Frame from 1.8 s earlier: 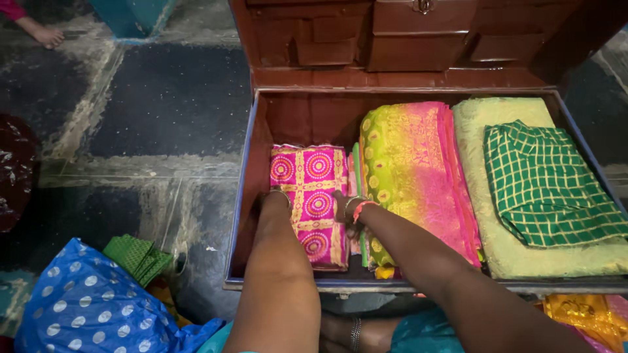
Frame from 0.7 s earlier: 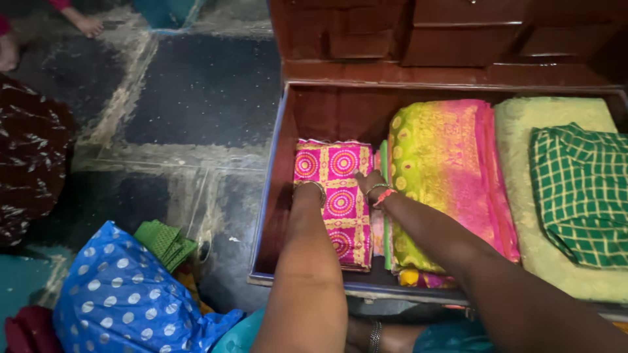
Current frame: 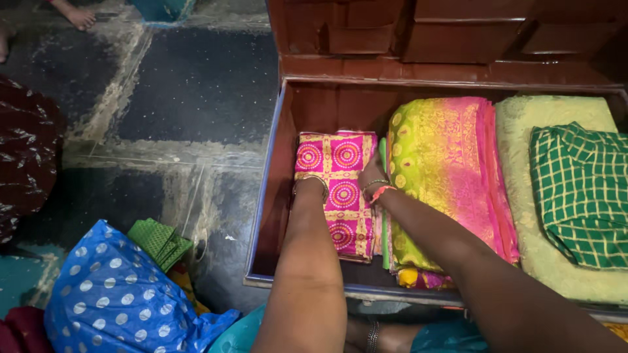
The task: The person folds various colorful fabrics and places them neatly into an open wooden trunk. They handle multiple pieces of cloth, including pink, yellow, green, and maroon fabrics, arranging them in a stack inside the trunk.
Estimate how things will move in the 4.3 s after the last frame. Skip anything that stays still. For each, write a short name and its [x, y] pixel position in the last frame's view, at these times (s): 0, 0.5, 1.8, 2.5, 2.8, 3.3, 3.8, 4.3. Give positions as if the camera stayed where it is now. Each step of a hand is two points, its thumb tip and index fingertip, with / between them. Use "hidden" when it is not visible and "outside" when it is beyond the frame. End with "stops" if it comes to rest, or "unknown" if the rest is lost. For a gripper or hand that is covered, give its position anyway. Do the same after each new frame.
left hand: [315, 199]/[316, 194] [310, 201]/[311, 195] [312, 198]/[315, 193] [331, 189]/[336, 182] [332, 188]/[338, 181] [338, 178]/[344, 169] [350, 177]/[353, 163] [359, 167]/[353, 159]
right hand: [363, 173]/[377, 150] [365, 182]/[363, 158] [365, 191]/[368, 175] [366, 189]/[367, 180] [357, 183]/[355, 171] [366, 174]/[360, 163] [361, 169]/[355, 158] [358, 167]/[358, 158]

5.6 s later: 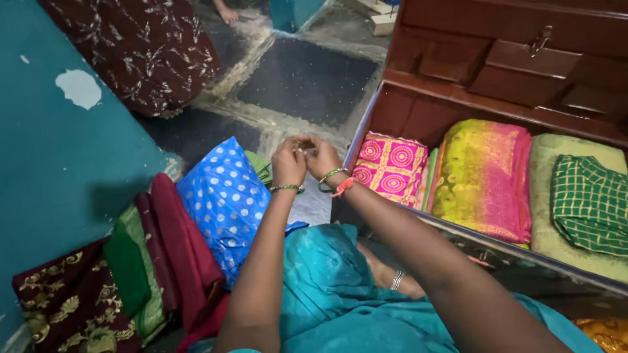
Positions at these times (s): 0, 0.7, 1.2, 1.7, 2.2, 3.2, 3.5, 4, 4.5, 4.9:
red saree with gold motifs and green-gold border: [186, 250] [186, 250] [186, 250] [176, 237] [180, 234] [181, 233] [179, 233] [180, 233] [177, 228] [178, 220]
left hand: [299, 150]/[299, 139] [251, 184]/[248, 174] [211, 202]/[208, 192] [184, 213]/[175, 203] [179, 211]/[165, 202] [191, 212]/[169, 204] [191, 212]/[172, 204] [181, 212]/[173, 210] [176, 208]/[167, 205] [178, 199]/[165, 192]
right hand: [306, 154]/[300, 141] [258, 187]/[250, 173] [228, 210]/[218, 195] [214, 228]/[207, 212] [203, 242]/[206, 229] [198, 255]/[197, 231] [203, 257]/[201, 233] [198, 258]/[198, 235] [196, 257]/[195, 229] [200, 250]/[199, 222]

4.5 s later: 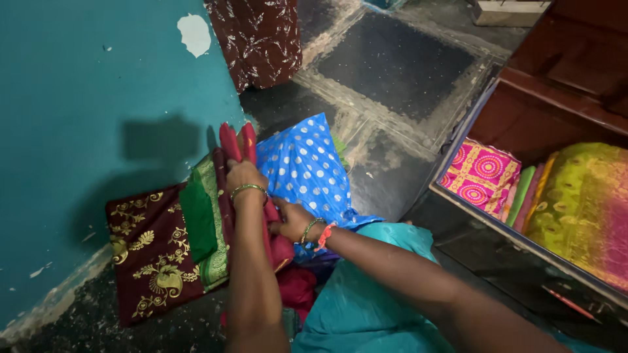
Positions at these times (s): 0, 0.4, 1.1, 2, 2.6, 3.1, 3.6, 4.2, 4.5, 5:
red saree with gold motifs and green-gold border: [250, 194] [255, 188] [279, 177] [314, 165] [341, 169] [379, 157] [433, 155] [512, 168] [549, 178] [575, 190]
left hand: [257, 175]/[249, 171] [264, 168]/[252, 158] [288, 152]/[274, 136] [281, 149]/[274, 159] [310, 148]/[312, 155] [344, 132]/[337, 135] [393, 123]/[383, 128] [472, 127]/[458, 131] [508, 132]/[490, 133] [535, 145]/[509, 147]
right hand: [270, 229]/[271, 201] [277, 224]/[277, 195] [286, 206]/[296, 167] [338, 178]/[344, 149] [364, 175]/[367, 148] [411, 164]/[410, 139] [473, 165]/[474, 136] [566, 183]/[566, 158] [606, 198]/[603, 174] outside

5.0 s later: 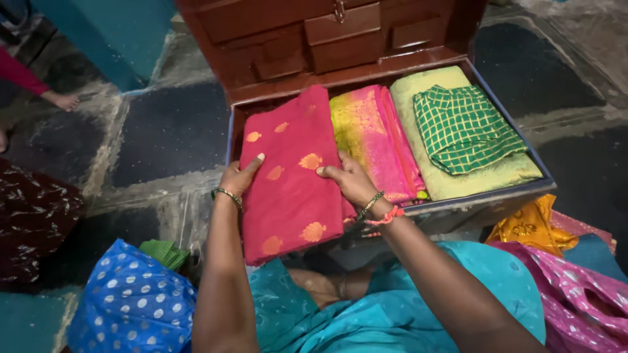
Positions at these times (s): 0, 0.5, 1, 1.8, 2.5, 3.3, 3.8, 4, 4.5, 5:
red saree with gold motifs and green-gold border: [291, 176] [300, 172] [302, 170] [297, 179] [297, 188] [299, 193] [298, 192] [296, 189] [295, 188] [297, 184]
left hand: [261, 156]/[257, 164] [273, 153]/[268, 162] [277, 154]/[267, 159] [271, 169]/[261, 166] [268, 189]/[260, 190] [284, 200]/[278, 196] [301, 196]/[290, 193] [310, 169]/[298, 178] [299, 162]/[289, 167] [270, 156]/[265, 165]
right hand: [320, 171]/[318, 152] [329, 163]/[328, 149] [330, 158]/[325, 153] [326, 185]/[334, 178] [322, 196]/[334, 185] [331, 202]/[334, 191] [328, 202]/[330, 185] [318, 196]/[323, 179] [313, 182]/[315, 172] [317, 192]/[317, 169]

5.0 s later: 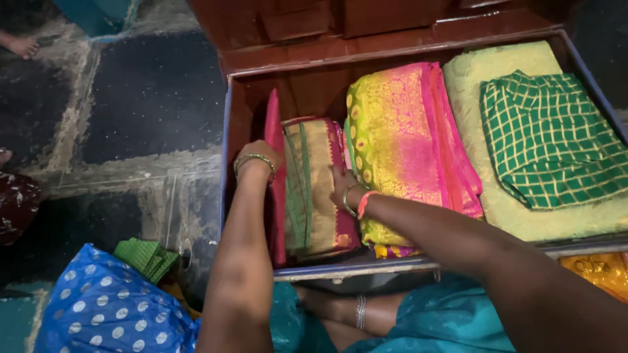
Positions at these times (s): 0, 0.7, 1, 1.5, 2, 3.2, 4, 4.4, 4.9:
red saree with gold motifs and green-gold border: [309, 188] [299, 188] [300, 189] [302, 189] [298, 189] [300, 183] [300, 179] [305, 178] [310, 180]
left hand: [277, 153]/[270, 163] [264, 153]/[260, 158] [267, 156]/[263, 159] [267, 155]/[260, 161] [267, 155]/[257, 161] [271, 161]/[266, 160] [266, 151]/[258, 150] [274, 163]/[280, 140] [289, 140]/[280, 134]
right hand: [332, 197]/[333, 167] [306, 182]/[315, 168] [304, 174]/[312, 167] [300, 173]/[312, 162] [291, 211]/[295, 194] [319, 163]/[339, 138] [335, 163]/[318, 134] [339, 147]/[345, 125] [337, 152]/[333, 145]

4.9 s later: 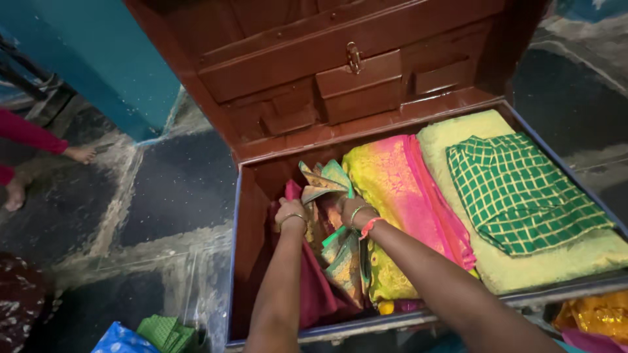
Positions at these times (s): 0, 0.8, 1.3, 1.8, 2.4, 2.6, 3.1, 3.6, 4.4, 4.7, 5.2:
left hand: [302, 209]/[295, 205] [307, 189]/[309, 199] [306, 214]/[304, 210] [338, 222]/[325, 234] [356, 211]/[356, 217] [338, 203]/[344, 211] [339, 227]/[321, 200] [317, 224]/[296, 195] [302, 207]/[271, 208] [297, 217]/[275, 213] [294, 224]/[283, 229]
right hand: [346, 217]/[342, 210] [316, 208]/[323, 201] [340, 189]/[343, 192] [349, 182]/[348, 183] [341, 175]/[351, 164] [338, 193]/[356, 169] [348, 199]/[347, 165] [347, 197]/[355, 161] [310, 262]/[310, 250] [334, 253]/[321, 227] [327, 234]/[344, 217]

